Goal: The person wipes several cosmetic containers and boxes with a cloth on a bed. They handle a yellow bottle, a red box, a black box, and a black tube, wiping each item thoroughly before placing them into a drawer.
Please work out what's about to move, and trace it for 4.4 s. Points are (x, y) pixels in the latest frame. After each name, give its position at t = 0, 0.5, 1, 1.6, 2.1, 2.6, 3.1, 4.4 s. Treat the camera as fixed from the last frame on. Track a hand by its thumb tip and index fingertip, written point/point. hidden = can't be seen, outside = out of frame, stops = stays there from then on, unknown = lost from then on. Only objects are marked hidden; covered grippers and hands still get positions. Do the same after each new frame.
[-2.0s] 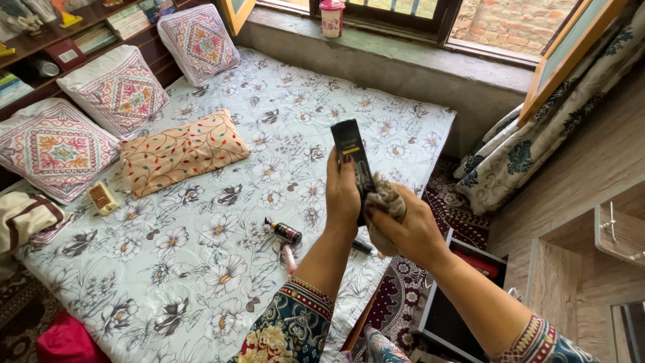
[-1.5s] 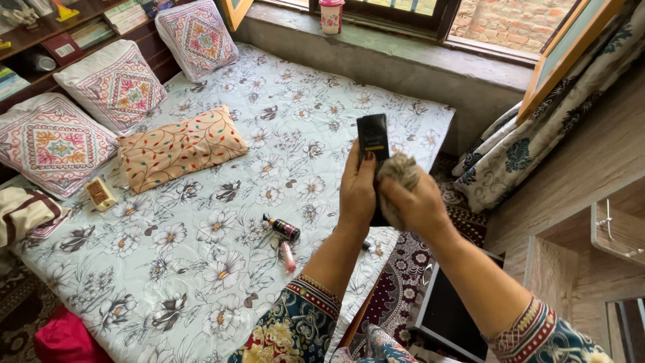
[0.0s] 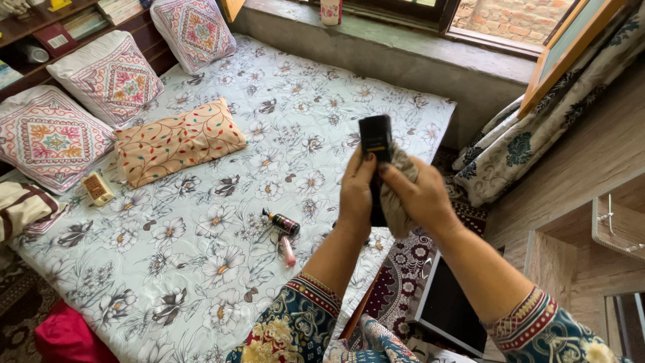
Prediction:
black rectangular box: (378, 161) (370, 158) (389, 177) (388, 150) (378, 156) (357, 151) (364, 149) (395, 176)
beige cleaning cloth: (399, 187) (396, 194) (420, 148) (404, 147) (425, 151) (383, 199) (385, 177) (423, 139)
left hand: (368, 159)/(375, 141) (361, 148)/(369, 132) (376, 151)/(391, 152) (377, 152)/(392, 140) (365, 155)/(378, 146) (345, 148)/(359, 139) (357, 161)/(356, 141) (391, 175)/(388, 150)
right hand: (384, 166)/(390, 181) (380, 182)/(382, 186) (416, 132)/(411, 120) (394, 144)/(402, 124) (423, 131)/(424, 124) (368, 200)/(373, 195) (368, 178)/(372, 174) (408, 130)/(411, 126)

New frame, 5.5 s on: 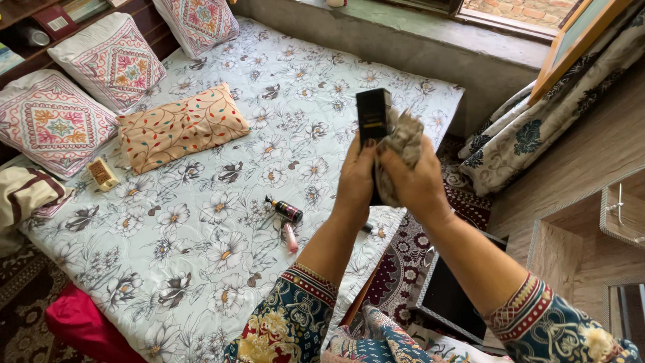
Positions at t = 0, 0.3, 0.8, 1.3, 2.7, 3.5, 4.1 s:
black rectangular box: (375, 139) (381, 148) (367, 141) (358, 143) (333, 203) (324, 227) (324, 227)
beige cleaning cloth: (401, 146) (405, 135) (388, 163) (382, 179) (347, 211) (355, 199) (366, 189)
black cylindrical spray can: (367, 228) (367, 228) (367, 228) (367, 228) hidden (344, 194) (355, 184)
left hand: (369, 146)/(375, 127) (376, 150)/(383, 131) (359, 146)/(369, 130) (352, 143)/(362, 130) (325, 228)/(325, 226) (333, 229)/(334, 229) (354, 203)/(352, 182)
right hand: (386, 148)/(392, 143) (389, 133)/(397, 121) (375, 159)/(378, 151) (367, 181)/(374, 158) (345, 221)/(347, 199) (357, 214)/(357, 190) (360, 199)/(364, 187)

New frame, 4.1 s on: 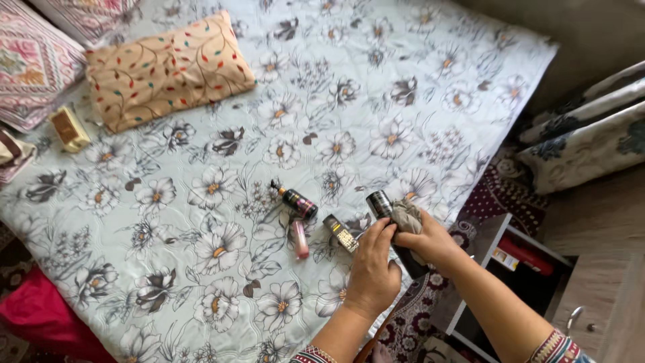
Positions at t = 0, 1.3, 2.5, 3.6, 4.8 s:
beige cleaning cloth: (407, 219) (532, 320) outside outside outside
black cylindrical spray can: (396, 234) outside hidden outside outside
left hand: (388, 256)/(390, 223) outside outside outside/(503, 357) outside/(473, 352)
right hand: (396, 237)/(403, 212) (565, 313)/(534, 288) outside/(632, 351) outside/(562, 320) outside

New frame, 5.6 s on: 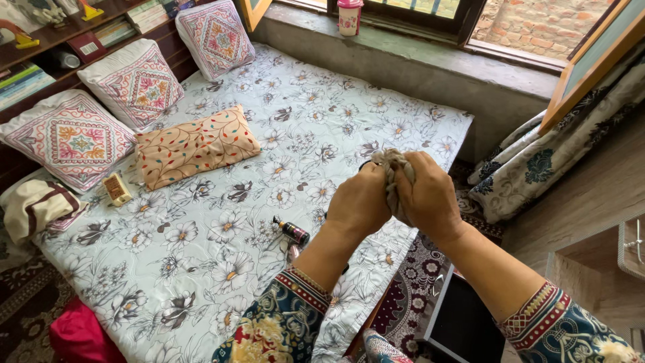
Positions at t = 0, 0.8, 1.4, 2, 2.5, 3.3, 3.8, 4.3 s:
beige cleaning cloth: (393, 173) (415, 222) (419, 214) (424, 190) (379, 207) (403, 173) (438, 161) (447, 190)
black cylindrical spray can: (369, 173) (374, 212) (389, 202) (374, 207) (358, 179) (376, 185) (419, 217) (428, 213)
left hand: (391, 189)/(384, 184) (387, 191)/(389, 174) (401, 220)/(392, 203) (382, 177)/(382, 159) (343, 158)/(361, 156) (347, 152)/(372, 151) (408, 184)/(416, 167) (417, 178)/(424, 160)
right hand: (399, 160)/(402, 162) (406, 196)/(400, 169) (405, 190)/(399, 156) (431, 146)/(423, 138) (375, 207)/(376, 190) (400, 170)/(394, 152) (431, 162)/(439, 140) (442, 189)/(442, 175)

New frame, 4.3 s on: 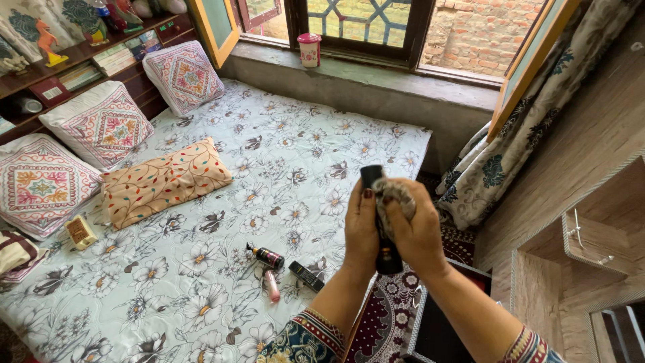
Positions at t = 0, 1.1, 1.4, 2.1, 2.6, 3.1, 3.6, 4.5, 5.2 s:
beige cleaning cloth: (395, 200) (403, 227) (426, 172) (372, 229) (323, 180) (307, 176) (309, 233) (277, 263) (310, 237)
black cylindrical spray can: (382, 222) (375, 202) (411, 222) (338, 182) (321, 206) (301, 216) (277, 234) (270, 228) (275, 229)
left hand: (367, 191)/(374, 174) (357, 181)/(359, 163) (404, 205)/(400, 179) (324, 181)/(324, 159) (303, 192)/(320, 178) (278, 199)/(300, 199) (250, 223)/(273, 218) (250, 220)/(281, 219) (250, 222)/(268, 216)
right hand: (390, 199)/(390, 186) (396, 226)/(393, 212) (422, 172)/(421, 161) (366, 235)/(368, 214) (320, 187)/(319, 165) (299, 183)/(295, 160) (301, 244)/(307, 219) (278, 286)/(270, 266) (297, 250)/(300, 233)

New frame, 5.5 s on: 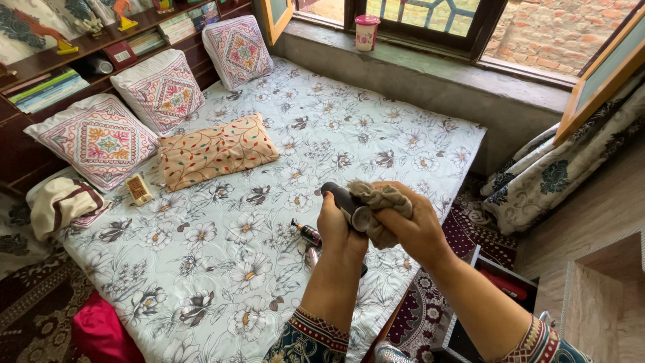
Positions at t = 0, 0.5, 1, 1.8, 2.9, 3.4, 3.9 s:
beige cleaning cloth: (382, 207) (394, 191) (390, 189) (386, 187) (392, 193) (391, 169) (410, 162)
black cylindrical spray can: (348, 207) (371, 198) (382, 216) (386, 212) (379, 212) (387, 209) (395, 203)
left hand: (326, 196)/(347, 188) (361, 185)/(365, 168) (387, 213)/(379, 202) (396, 200)/(387, 191) (362, 163)/(375, 170) (364, 159)/(386, 158) (368, 158)/(389, 157)
right hand: (378, 210)/(367, 194) (385, 189)/(375, 187) (383, 180)/(373, 184) (386, 186)/(385, 171) (387, 200)/(378, 171) (390, 181)/(392, 155) (408, 168)/(401, 152)

